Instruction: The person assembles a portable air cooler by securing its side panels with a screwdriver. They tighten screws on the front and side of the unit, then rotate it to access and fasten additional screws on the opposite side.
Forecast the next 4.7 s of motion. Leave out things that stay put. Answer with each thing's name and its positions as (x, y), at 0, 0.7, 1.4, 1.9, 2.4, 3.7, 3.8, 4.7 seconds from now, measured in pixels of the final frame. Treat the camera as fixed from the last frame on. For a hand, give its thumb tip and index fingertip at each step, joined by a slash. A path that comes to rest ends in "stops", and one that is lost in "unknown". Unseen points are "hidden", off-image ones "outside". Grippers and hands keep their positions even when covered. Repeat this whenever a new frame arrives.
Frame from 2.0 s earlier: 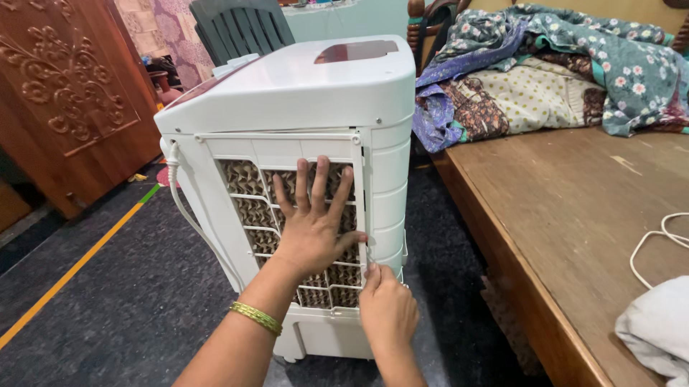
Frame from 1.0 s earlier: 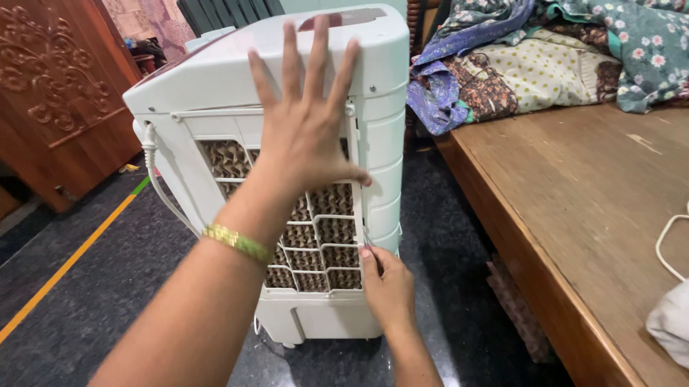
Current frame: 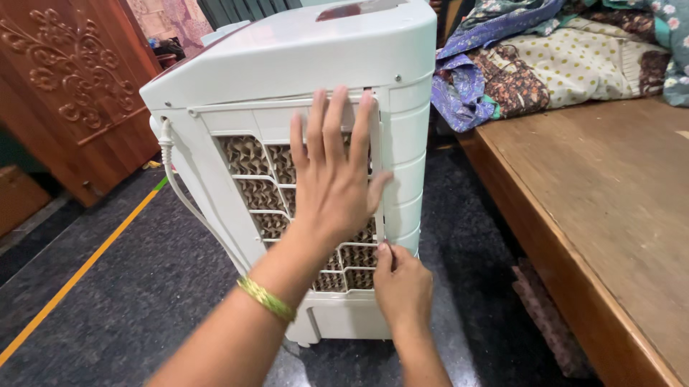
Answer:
left hand: (393, 176)/(369, 91) (387, 204)/(355, 143) (387, 208)/(352, 145) (398, 79)/(335, 31) (404, 82)/(347, 28) (387, 202)/(330, 144) (386, 199)/(330, 145) (376, 202)/(327, 149)
right hand: (384, 247)/(385, 250) (388, 242)/(378, 242) (391, 248)/(384, 252) (390, 248)/(391, 254) (394, 240)/(393, 246) (398, 237)/(397, 238) (395, 234)/(381, 241) (386, 240)/(373, 253)

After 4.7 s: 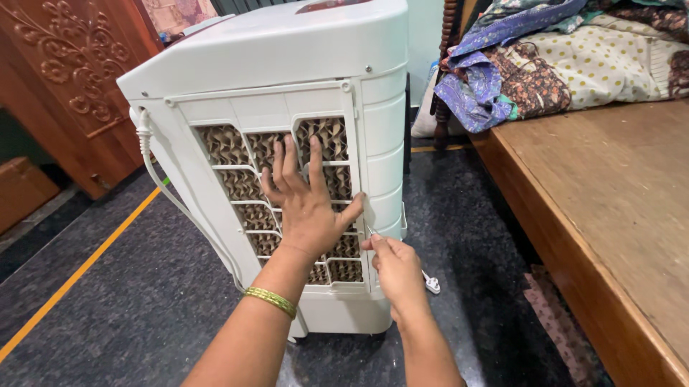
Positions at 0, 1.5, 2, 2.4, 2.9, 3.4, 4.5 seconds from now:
white portable air cooler: (276, 161) (270, 165) (273, 157) (275, 166) (285, 177) (295, 171) (290, 173)
small screwdriver: (375, 235) (377, 227) (374, 231) (392, 237) (405, 230) (397, 228) (398, 225)
left hand: (364, 197)/(313, 141) (378, 80)/(295, 15) (366, 94)/(299, 14) (379, 107)/(323, 17) (383, 227)/(334, 188) (385, 231)/(341, 187) (383, 226)/(340, 185)
right hand: (374, 236)/(361, 249) (378, 226)/(375, 230) (374, 238)/(379, 234) (392, 240)/(396, 240) (400, 230)/(401, 226) (397, 230)/(400, 228) (398, 229)/(400, 221)

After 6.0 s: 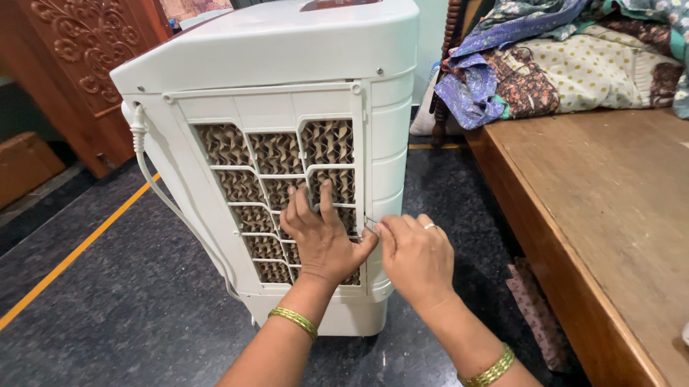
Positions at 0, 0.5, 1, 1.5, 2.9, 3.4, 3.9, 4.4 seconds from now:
white portable air cooler: (277, 166) (279, 166) (284, 164) (278, 165) (286, 165) (286, 176) (253, 170) (244, 160)
small screwdriver: (378, 224) (372, 225) (372, 238) (354, 237) (419, 178) (425, 209) (402, 227) (354, 179)
left hand: (373, 226)/(324, 182) (373, 226)/(325, 183) (369, 219)/(324, 182) (369, 217)/(319, 177) (372, 214)/(329, 179) (359, 222)/(325, 190) (320, 209)/(270, 164) (336, 123)/(305, 23)
right hand: (380, 227)/(386, 230) (373, 232)/(379, 242) (364, 236)/(368, 237) (349, 239)/(335, 249) (417, 185)/(400, 184) (419, 218)/(408, 212) (397, 242)/(397, 232) (351, 187)/(340, 202)

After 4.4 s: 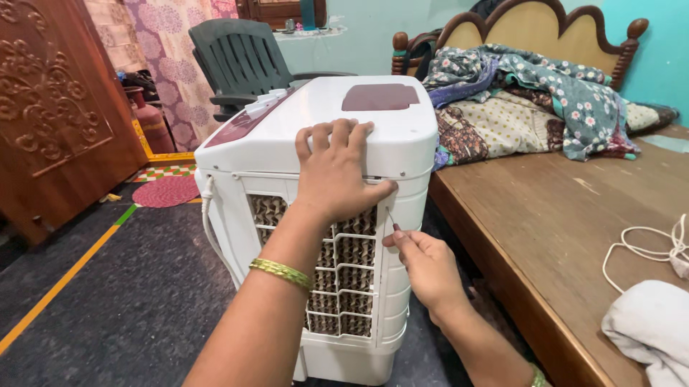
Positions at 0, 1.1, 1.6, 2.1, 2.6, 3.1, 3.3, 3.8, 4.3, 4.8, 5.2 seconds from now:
white portable air cooler: (318, 220) (305, 224) stops
small screwdriver: (396, 227) (384, 221) (386, 219) (383, 214) (377, 216) (367, 221) (368, 222) (383, 223) (377, 239) (373, 310) (382, 299)
left hand: (391, 189)/(364, 123) (378, 196)/(357, 129) (375, 197)/(357, 130) (375, 200)/(357, 129) (372, 200)/(357, 128) (369, 205)/(355, 131) (366, 204)/(354, 134) (370, 199)/(355, 133) (368, 201)/(344, 138) (349, 283)/(312, 239) (360, 303)/(322, 235)
right hand: (397, 233)/(384, 245) (381, 227)/(385, 239) (388, 227)/(385, 228) (383, 219)/(389, 230) (382, 222)/(369, 227) (373, 230)/(367, 229) (376, 228)/(369, 226) (385, 228)/(381, 239) (383, 244)/(380, 255) (372, 315)/(373, 314) (384, 308)/(385, 301)

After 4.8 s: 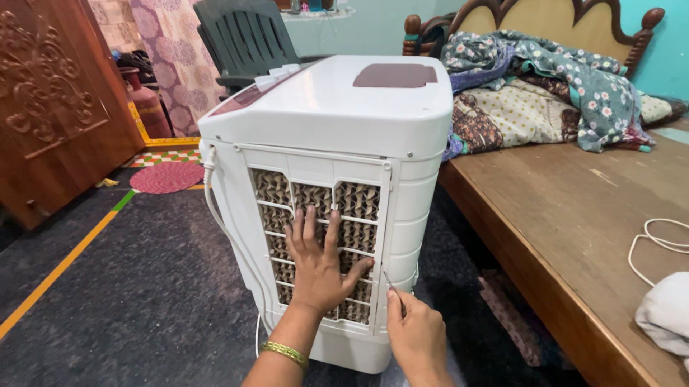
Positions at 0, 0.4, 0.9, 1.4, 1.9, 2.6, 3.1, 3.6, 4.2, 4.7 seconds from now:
white portable air cooler: (323, 204) (323, 200) (310, 201) (308, 201) (310, 204) (313, 204) (327, 201) (336, 198) (339, 198) (353, 195)
small screwdriver: (392, 287) (400, 277) (394, 278) (386, 278) (371, 274) (341, 358) (426, 266) (438, 217) (444, 217) (452, 213)
left hand: (369, 260)/(332, 215) (379, 280)/(342, 211) (379, 272)/(332, 209) (377, 268)/(332, 208) (377, 258)/(335, 206) (377, 249)/(342, 205) (381, 261)/(353, 203) (399, 257)/(357, 201) (408, 249)/(364, 199) (411, 244)/(365, 190)
right hand: (392, 292)/(392, 291) (403, 286)/(403, 280) (395, 282)/(389, 281) (384, 283)/(387, 283) (367, 271)/(361, 272) (336, 357)/(331, 353) (424, 276)/(414, 273) (434, 221)/(425, 217) (439, 221)/(432, 219) (449, 218)/(440, 214)

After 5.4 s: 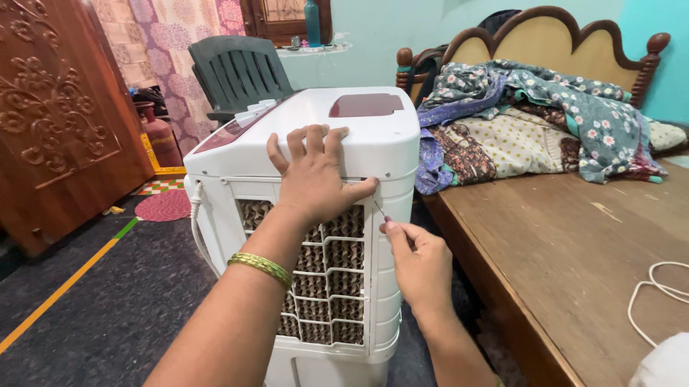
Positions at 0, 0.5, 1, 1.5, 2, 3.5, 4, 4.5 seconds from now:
small screwdriver: (386, 218) (397, 212) (377, 213) (376, 216) (365, 224) (313, 322) (391, 314) (362, 305)
left hand: (376, 191)/(339, 132) (374, 193)/(337, 133) (375, 193)/(341, 130) (369, 197)/(337, 133) (364, 210)/(339, 133) (369, 196)/(340, 130) (354, 264)/(327, 224) (350, 277)/(309, 233)
right hand: (391, 225)/(389, 226) (407, 212)/(395, 222) (378, 220)/(382, 222) (382, 221)/(373, 228) (371, 230)/(368, 227) (315, 323)/(306, 325) (392, 322)/(384, 319) (361, 309)/(363, 305)

